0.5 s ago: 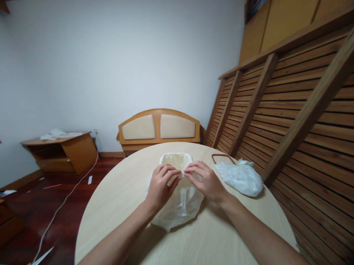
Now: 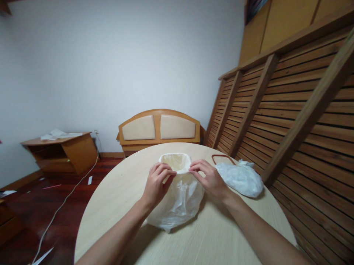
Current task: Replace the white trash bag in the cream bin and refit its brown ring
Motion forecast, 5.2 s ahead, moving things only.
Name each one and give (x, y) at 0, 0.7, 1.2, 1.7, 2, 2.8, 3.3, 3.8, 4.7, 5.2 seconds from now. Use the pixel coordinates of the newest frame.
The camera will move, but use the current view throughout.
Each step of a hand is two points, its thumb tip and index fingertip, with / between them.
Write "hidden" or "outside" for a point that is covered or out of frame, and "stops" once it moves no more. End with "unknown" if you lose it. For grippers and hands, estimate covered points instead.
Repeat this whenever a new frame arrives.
white trash bag: (177, 197) (176, 196) (171, 188) (173, 186) (174, 185) (185, 195) (181, 199) (184, 195) (182, 200) (179, 197)
small cream bin: (176, 177) (176, 177) (174, 175) (172, 174) (171, 173) (185, 181) (182, 182) (183, 179) (180, 180) (178, 180)
left hand: (175, 175)/(176, 175) (171, 176)/(173, 173) (167, 172)/(169, 168) (165, 171)/(167, 165) (164, 170)/(165, 166) (176, 182)/(179, 179) (174, 178)/(166, 158) (169, 174)/(172, 162) (173, 177)/(175, 175) (172, 179)/(173, 176)
right hand: (191, 171)/(189, 173) (189, 181)/(188, 178) (178, 206)/(175, 202) (174, 218)/(171, 210) (184, 211)/(185, 211) (188, 185)/(201, 152) (187, 188)/(196, 155) (194, 177)/(195, 155) (181, 182)/(179, 173) (185, 184)/(181, 179)

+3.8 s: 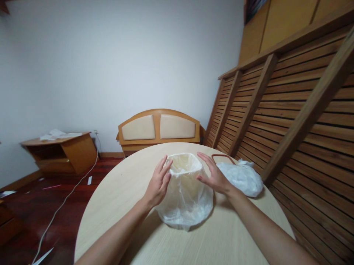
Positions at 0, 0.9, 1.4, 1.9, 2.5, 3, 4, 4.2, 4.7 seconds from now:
white trash bag: (184, 194) (183, 200) (180, 197) (179, 199) (179, 197) (179, 195) (178, 207) stops
small cream bin: (184, 179) (180, 180) (179, 180) (179, 180) (179, 180) (179, 181) (177, 188) stops
left hand: (169, 174)/(172, 162) (174, 177)/(176, 175) (173, 179)/(174, 176) (172, 178)/(173, 177) (170, 178)/(171, 176) (165, 176)/(171, 166) (159, 171)/(167, 165) (159, 170)/(165, 165) (160, 170)/(166, 163)
right hand: (195, 177)/(195, 155) (182, 182)/(179, 173) (186, 184)/(181, 178) (183, 181)/(183, 180) (187, 180)/(184, 178) (189, 180)/(187, 164) (189, 188)/(187, 173) (189, 186)/(187, 169) (187, 190)/(184, 164)

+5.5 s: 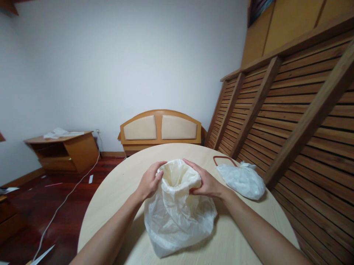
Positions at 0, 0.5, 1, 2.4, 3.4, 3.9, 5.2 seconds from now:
left hand: (163, 170)/(167, 164) (163, 170)/(167, 165) (163, 170)/(166, 165) (179, 167)/(178, 160) (182, 165)/(183, 165) (184, 168)/(184, 166) (172, 163)/(171, 162)
right hand: (187, 194)/(184, 160) (187, 192)/(186, 166) (187, 193)/(184, 165) (183, 167)/(184, 161) (194, 172)/(192, 168) (194, 170)/(193, 162) (183, 164)/(184, 164)

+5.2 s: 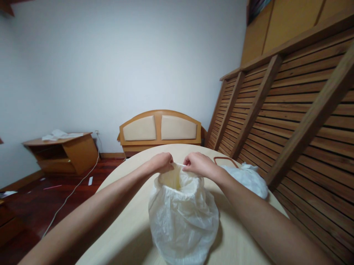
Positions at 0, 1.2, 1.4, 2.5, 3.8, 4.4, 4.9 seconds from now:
white trash bag: (183, 213) (189, 212) (189, 210) (182, 188) (183, 191) (185, 194) (186, 199)
small cream bin: (180, 195) (184, 190) (184, 189) (180, 175) (180, 177) (180, 179) (181, 182)
brown bin ring: (225, 162) (225, 162) (225, 162) (216, 155) (200, 164) (198, 151) (182, 157)
left hand: (172, 168)/(171, 167) (191, 194)/(181, 194) (190, 191)/(182, 189) (172, 174)/(176, 167) (171, 179)/(173, 176) (173, 180)/(175, 177) (171, 176)/(167, 161)
right hand: (184, 170)/(185, 169) (194, 190)/(189, 189) (192, 186)/(188, 185) (206, 155)/(206, 154) (193, 171)/(197, 163) (192, 153)/(199, 149) (175, 166)/(181, 155)

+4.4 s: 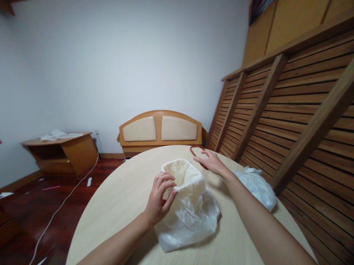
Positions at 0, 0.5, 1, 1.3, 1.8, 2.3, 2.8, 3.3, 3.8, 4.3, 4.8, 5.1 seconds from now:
white trash bag: (187, 207) (189, 215) (188, 216) (190, 215) (193, 217) stops
small cream bin: (182, 188) (183, 192) (183, 193) (185, 193) (187, 195) stops
brown bin ring: (200, 155) (184, 163) (182, 170) (183, 169) (185, 175) stops
left hand: (174, 190)/(176, 187) (171, 186)/(167, 168) (169, 183)/(166, 170) (173, 183)/(168, 177) (165, 183)/(166, 169) (167, 184)/(171, 173) (169, 186)/(172, 174) (169, 185)/(172, 174) (170, 186)/(173, 174) stops
right hand: (194, 158)/(202, 153) (176, 174)/(183, 160) (175, 182)/(181, 163) (178, 182)/(181, 163) (186, 197)/(179, 166) (184, 198)/(175, 163) (186, 184)/(181, 160) (188, 194)/(179, 160) (191, 199)/(178, 162) (186, 198)/(178, 163) (185, 198)/(177, 165) (183, 195)/(176, 165)

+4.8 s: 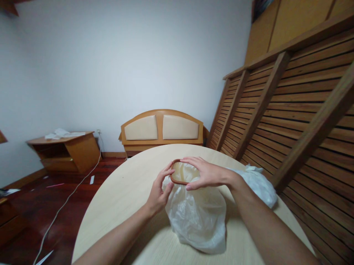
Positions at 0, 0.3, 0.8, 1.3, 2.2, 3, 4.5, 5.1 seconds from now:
brown bin ring: (187, 172) (186, 172) (186, 173) (184, 174) (193, 153) (180, 154) (193, 165) (191, 171)
left hand: (173, 182)/(175, 171) (172, 181)/(175, 172) (172, 187)/(176, 177) (173, 188)/(173, 173) (168, 172)/(167, 157) (170, 145)/(172, 138) (190, 183)/(197, 166) (182, 186)/(181, 154)
right hand: (186, 192)/(178, 162) (184, 190)/(177, 161) (184, 193)/(176, 163) (181, 193)/(173, 162) (197, 171)/(186, 141) (196, 158)/(188, 156) (199, 183)/(191, 149) (201, 192)/(190, 156)

